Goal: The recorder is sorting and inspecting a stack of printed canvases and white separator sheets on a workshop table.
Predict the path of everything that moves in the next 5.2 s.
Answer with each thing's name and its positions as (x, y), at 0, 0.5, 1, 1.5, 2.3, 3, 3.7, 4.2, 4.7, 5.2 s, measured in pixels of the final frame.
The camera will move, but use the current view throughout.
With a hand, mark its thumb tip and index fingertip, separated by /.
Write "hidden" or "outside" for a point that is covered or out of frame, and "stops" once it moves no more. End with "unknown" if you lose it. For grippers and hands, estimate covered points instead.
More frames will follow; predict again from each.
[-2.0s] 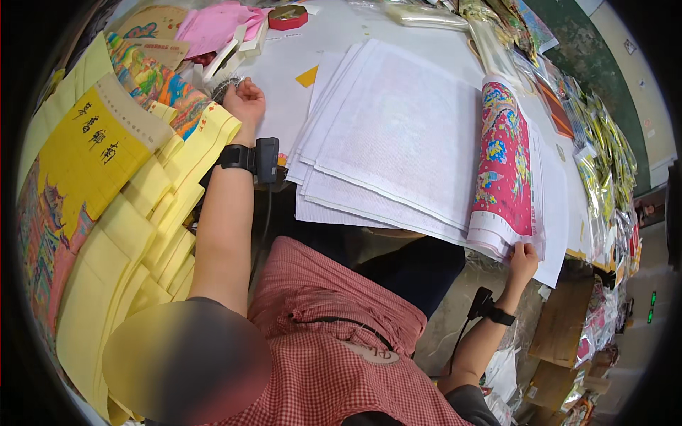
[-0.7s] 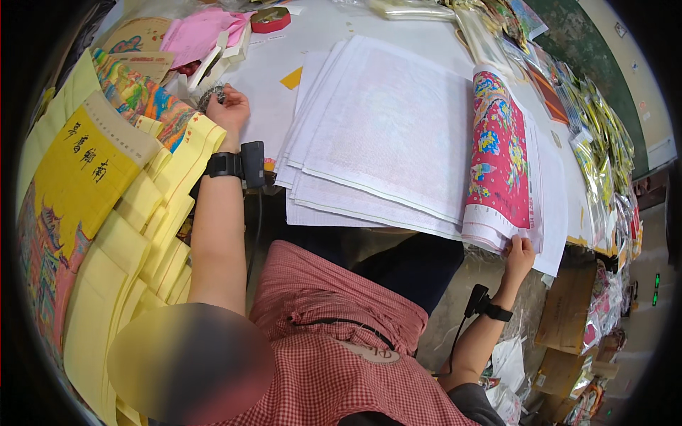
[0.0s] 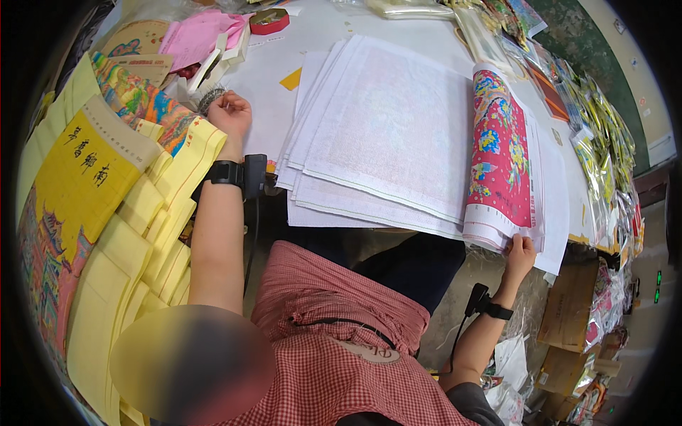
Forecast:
pink floral canvas with white back: (390, 126) (390, 126) (390, 126) (390, 126) (390, 126) (395, 123) (404, 127) (445, 112) (474, 124) (480, 130)
left hand: (224, 95)/(225, 91) (214, 94)/(224, 85) (274, 104)/(284, 105) (386, 183)/(385, 196) (360, 210)/(351, 221) (321, 157)/(320, 159) (341, 161)/(337, 167) (288, 92)/(296, 94) (238, 66)/(236, 62) (221, 103)/(213, 100)
right hand: (518, 234)/(513, 244) (517, 233)/(512, 243) (512, 230)/(507, 243) (397, 173)/(388, 167) (372, 220)/(370, 216) (350, 169)/(351, 171) (351, 167)/(349, 169) (478, 156)/(475, 157) (509, 191)/(504, 201) (508, 194)/(504, 202)

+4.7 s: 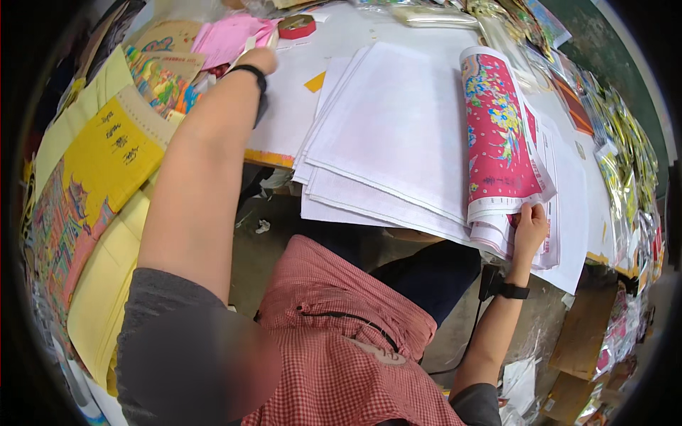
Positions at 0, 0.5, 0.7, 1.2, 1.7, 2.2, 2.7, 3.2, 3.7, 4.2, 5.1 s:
pink floral canvas with white back: (496, 133) (501, 138) (502, 138) (510, 146) (497, 139) (491, 133) (509, 138) (506, 139) (503, 144) (497, 140) (497, 140)
sewing needle: hidden hidden hidden hidden hidden hidden hidden hidden hidden (456, 175) (410, 202)
left hand: (268, 66)/(267, 63) (251, 100)/(244, 96) (253, 98)/(245, 96) (250, 89)/(249, 84) (243, 67)/(241, 62) (234, 101)/(236, 90) (251, 96)/(242, 90) (234, 91)/(235, 87) (312, 59)/(305, 64) (445, 165)/(436, 167) (403, 201)/(397, 205)
right hand: (528, 203)/(523, 213) (527, 206)/(523, 214) (528, 206)/(524, 215) (532, 216)/(528, 224) (523, 203)/(522, 212) (520, 205)/(518, 212) (534, 213)/(529, 226) (536, 211)/(530, 225) (533, 208)/(528, 219) (481, 193)/(482, 185) (419, 211)/(421, 209)

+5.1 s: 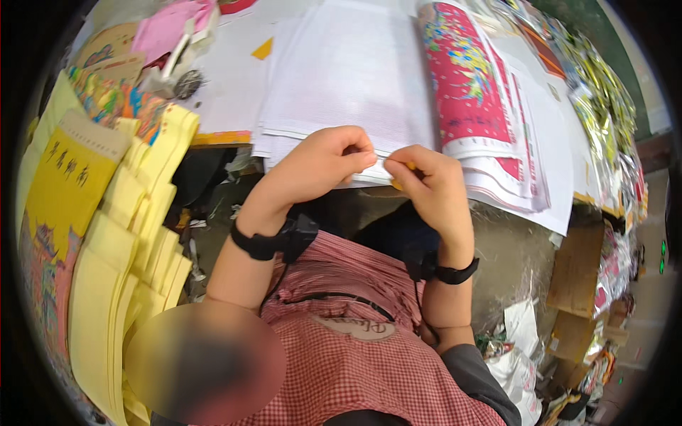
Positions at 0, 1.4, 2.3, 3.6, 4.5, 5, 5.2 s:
pink floral canvas with white back: (350, 77) (359, 73) (367, 81) (402, 63) (481, 97) stops
left hand: (374, 158)/(367, 163) (267, 111)/(266, 111) (298, 120)/(296, 124) (245, 74)/(260, 78) (228, 70)/(210, 72) (225, 70)/(196, 68) (225, 69)/(194, 69)
right hand: (393, 166)/(395, 164) (313, 117)/(314, 122) (311, 123)/(313, 128) (431, 102)/(425, 111) (539, 174)/(523, 186) stops

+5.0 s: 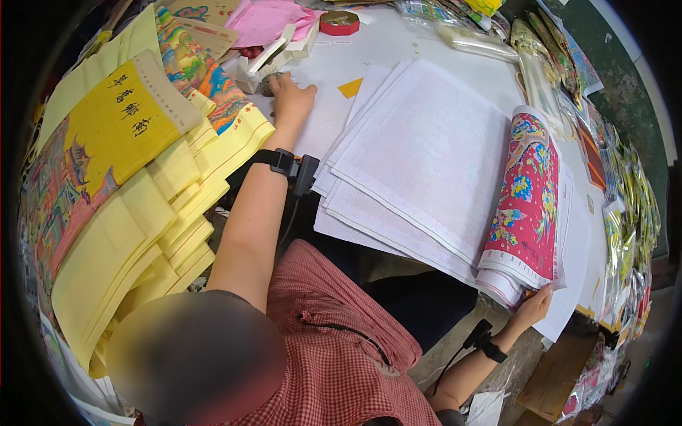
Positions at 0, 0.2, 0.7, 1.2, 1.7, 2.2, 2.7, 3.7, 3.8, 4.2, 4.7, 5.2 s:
round magnetic needle holder: (271, 84) (271, 83) (270, 83) (272, 82) (286, 88) (334, 119) (324, 120) stops
stack of white-backed canvases: (396, 232) (396, 232) (396, 232) (396, 232) (396, 232) (396, 232) (406, 229) (400, 254) stops
left hand: (311, 89)/(285, 74) (311, 88)/(282, 75) (309, 90)/(283, 79) (307, 96)/(286, 84) (309, 101)/(292, 87) (342, 129)/(334, 110) (319, 127)/(312, 135) (329, 131)/(325, 145) (333, 128)/(325, 143) (336, 139)/(337, 149) (397, 160)/(398, 165) (400, 169)/(400, 170)
right hand: (549, 285)/(534, 292) (549, 285)/(533, 293) (550, 284)/(534, 292) (548, 284)/(534, 291) (547, 284)/(531, 293) (547, 285)/(532, 291) (421, 269)/(445, 238) (431, 291)/(444, 266) (427, 296)/(441, 270) (439, 286)/(455, 263) (413, 167)/(409, 161) (418, 168)/(413, 164)

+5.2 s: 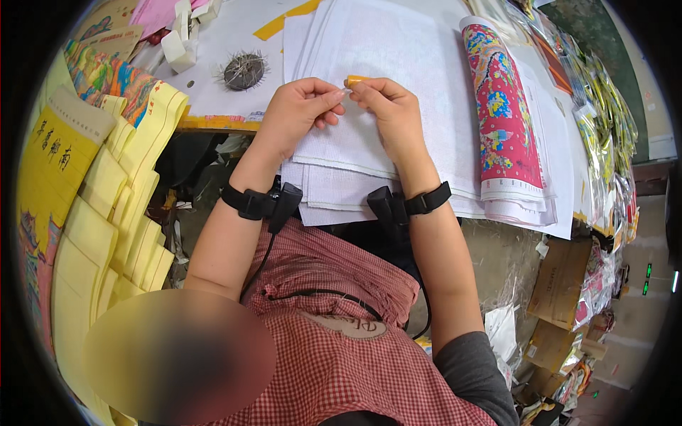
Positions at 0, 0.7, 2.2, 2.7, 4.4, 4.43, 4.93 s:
pink floral canvas with white back: (405, 64) (405, 64) (380, 86) (384, 87) (495, 120) stops
sewing needle: (347, 91) (349, 90) hidden (343, 141) hidden hidden hidden
left hand: (340, 94)/(340, 97) (338, 92)/(342, 97) (321, 135)/(323, 143) (320, 140)/(320, 146) (255, 72)/(250, 71) (255, 71)/(250, 70) (321, 95)/(325, 99)
right hand: (360, 88)/(354, 86) (366, 88)/(358, 84) (365, 130)/(359, 135) (354, 149)/(356, 154) (572, 214)/(563, 218) (574, 215)/(565, 218) (350, 127)/(352, 119)

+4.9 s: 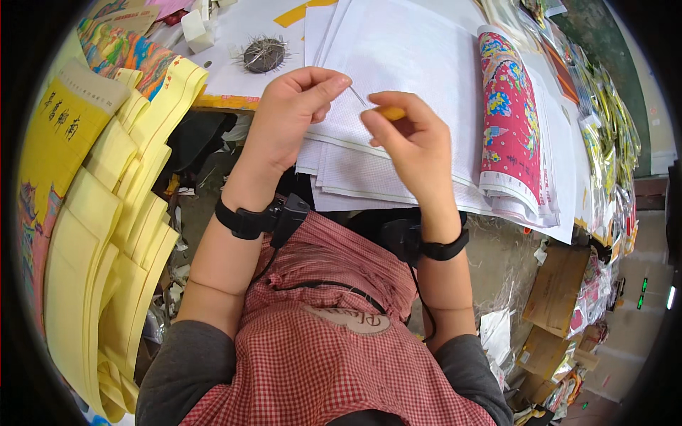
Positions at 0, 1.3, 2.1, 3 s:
pink floral canvas with white back: (410, 66) (396, 73) (411, 85) (464, 78)
sewing needle: (358, 96) (359, 118) hidden hidden
left hand: (345, 80)/(347, 84) (317, 102)/(314, 101) (340, 124)/(338, 131) (291, 74)/(304, 76)
right hand: (371, 113)/(373, 106) (367, 114)/(364, 118) (348, 133)/(356, 137) (504, 120)/(501, 124)

